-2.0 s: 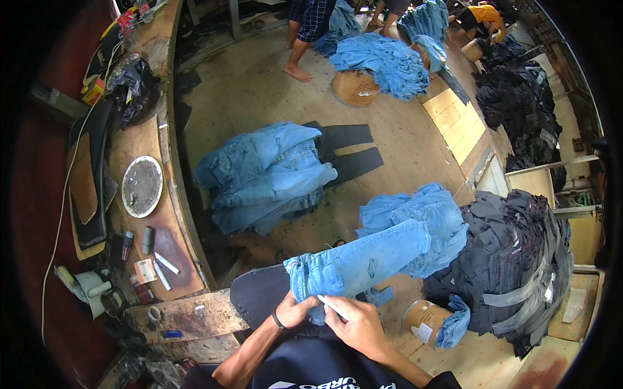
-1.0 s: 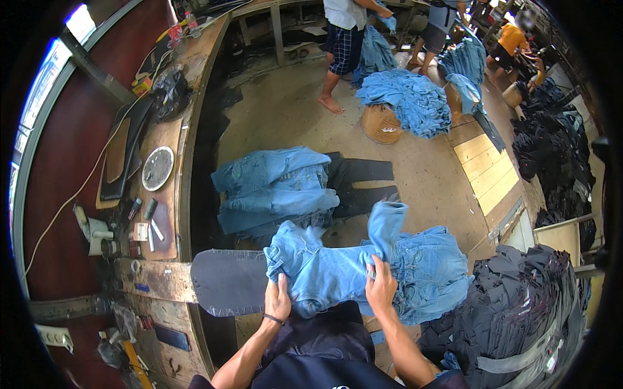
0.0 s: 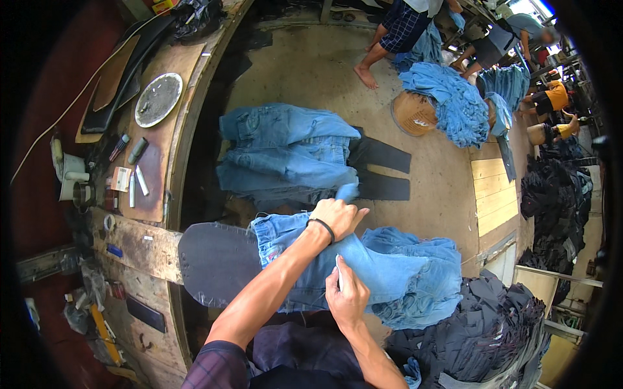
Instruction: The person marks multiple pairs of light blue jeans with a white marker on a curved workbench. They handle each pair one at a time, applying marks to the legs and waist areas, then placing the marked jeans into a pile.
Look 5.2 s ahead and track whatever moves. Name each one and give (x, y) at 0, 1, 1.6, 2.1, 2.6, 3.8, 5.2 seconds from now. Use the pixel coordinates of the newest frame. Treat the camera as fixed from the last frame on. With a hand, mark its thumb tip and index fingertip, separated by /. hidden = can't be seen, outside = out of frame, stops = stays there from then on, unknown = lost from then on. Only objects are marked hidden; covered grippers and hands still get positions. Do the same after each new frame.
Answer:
white marker: (340, 273) (343, 281) (344, 282) (368, 283) (360, 286) (364, 290) (446, 264)
left hand: (366, 213)/(345, 221) (362, 207)/(343, 217) (361, 207)/(343, 218) (352, 236)/(343, 230) (324, 282)/(325, 273) (325, 295)/(324, 300) (319, 254)/(307, 256)
right hand: (336, 270)/(340, 256) (340, 282)/(344, 269) (341, 281)/(345, 268) (356, 280)/(360, 268) (353, 274)/(356, 273) (354, 285)/(355, 297) (438, 256)/(435, 269)

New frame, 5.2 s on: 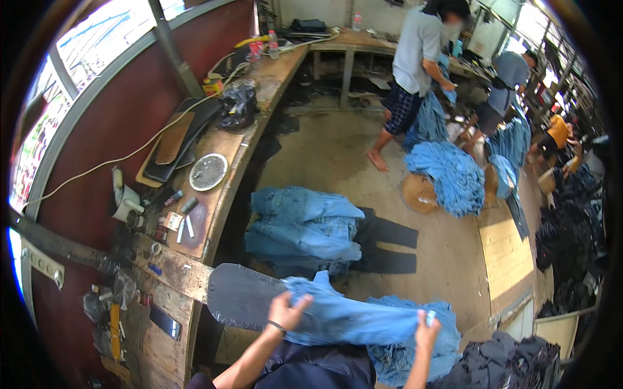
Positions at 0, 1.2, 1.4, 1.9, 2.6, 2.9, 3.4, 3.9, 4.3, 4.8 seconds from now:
white marker: (430, 318) (407, 347) (400, 336) (429, 340) (385, 326) (360, 317) (310, 333) (296, 314) stops
light blue jeans: (349, 317) (309, 222) stops
light blue jeans: (423, 348) (423, 348) (418, 331) (427, 330) (302, 307) (301, 308) (304, 306) (295, 296) stops
left hand: (310, 296)/(303, 300) (316, 295)/(312, 283) (380, 328)/(383, 320) (407, 353)/(391, 349) (238, 321)/(234, 320) (282, 311)/(278, 292) (308, 308)/(310, 290) (309, 296)/(297, 294) (309, 296)/(301, 294) (309, 296)/(302, 295)
right hand: (421, 311)/(420, 324) (400, 345)/(411, 340) (393, 336)/(404, 330) (420, 333)/(420, 337) (260, 280)/(266, 273) (357, 310)/(363, 302) (305, 329)/(314, 321) (295, 313)/(301, 300) stops

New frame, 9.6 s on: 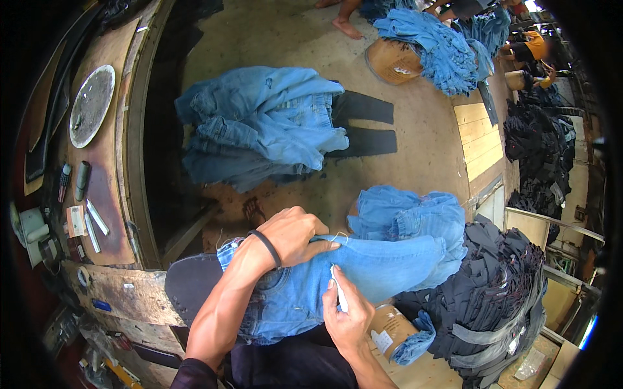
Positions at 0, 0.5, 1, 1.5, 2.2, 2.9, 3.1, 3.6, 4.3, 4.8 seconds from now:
white marker: (339, 289) (342, 294) (424, 276) (404, 246) (368, 285) (370, 288) (368, 282) (370, 288) (372, 290) (368, 299)
left hand: (334, 248)/(318, 239) (334, 249)/(318, 238) (329, 257)/(326, 233) (296, 289)/(266, 246) (369, 243)/(351, 236) (374, 237)/(353, 232) (371, 236)/(350, 231) (372, 236)/(352, 233) (375, 237)/(358, 232) (376, 237)/(360, 231)
right hand: (332, 289)/(337, 272) (336, 287)/(340, 270) (419, 268)/(428, 257) (403, 244)/(411, 229) (362, 277)/(372, 262) (363, 288)/(369, 274) (362, 277)/(370, 260) (364, 285)/(370, 269) (365, 286)/(371, 271) (361, 294)/(368, 279)

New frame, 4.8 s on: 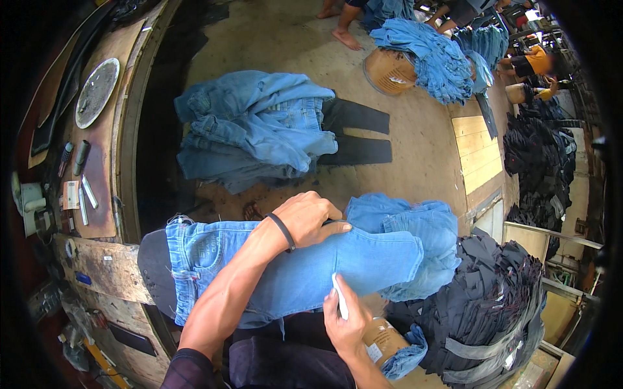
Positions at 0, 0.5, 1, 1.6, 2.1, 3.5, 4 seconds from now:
white marker: (340, 296) (335, 294) (372, 286) (378, 257) (352, 274) (352, 279) (357, 277)
light blue jeans: (298, 268) (297, 268) (302, 271) (330, 257) (336, 256) (343, 256) (343, 257)
left hand: (349, 230)/(334, 225) (348, 230)/(332, 225) (330, 232)/(319, 226) (309, 278)/(301, 267) (318, 283)/(315, 274) (324, 282)/(323, 271) (322, 285)/(323, 280)
right hand: (333, 290)/(339, 274) (330, 288)/(335, 272) (366, 284)/(371, 268) (376, 257)/(373, 251) (339, 270)/(346, 283) (346, 275)/(346, 282) (349, 270)/(345, 284)

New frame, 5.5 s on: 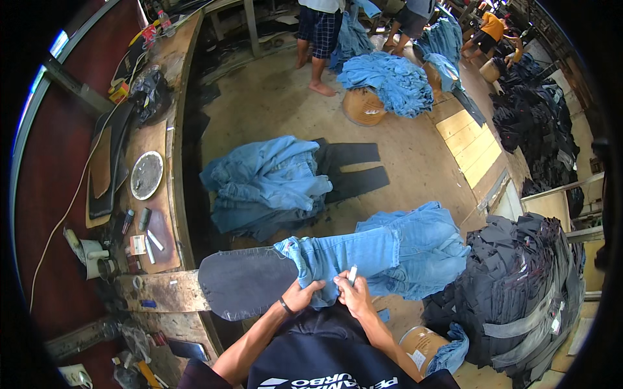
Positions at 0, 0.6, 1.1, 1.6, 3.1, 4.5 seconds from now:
white marker: (352, 274) (352, 269) (358, 270) (346, 279) (377, 249) (320, 270)
light blue jeans: (336, 259) (336, 255) (336, 254) (337, 255) (317, 265) (314, 258)
left hand: (322, 283)/(326, 277) (319, 279)/(324, 278) (321, 278)/(326, 276) (320, 284)/(327, 280) (271, 279)/(269, 268) (294, 274)/(298, 267)
right hand: (335, 277)/(337, 282) (337, 269)/(335, 274) (344, 270)/(341, 275) (346, 277)/(351, 279) (374, 249)/(377, 249) (307, 264)/(311, 275)

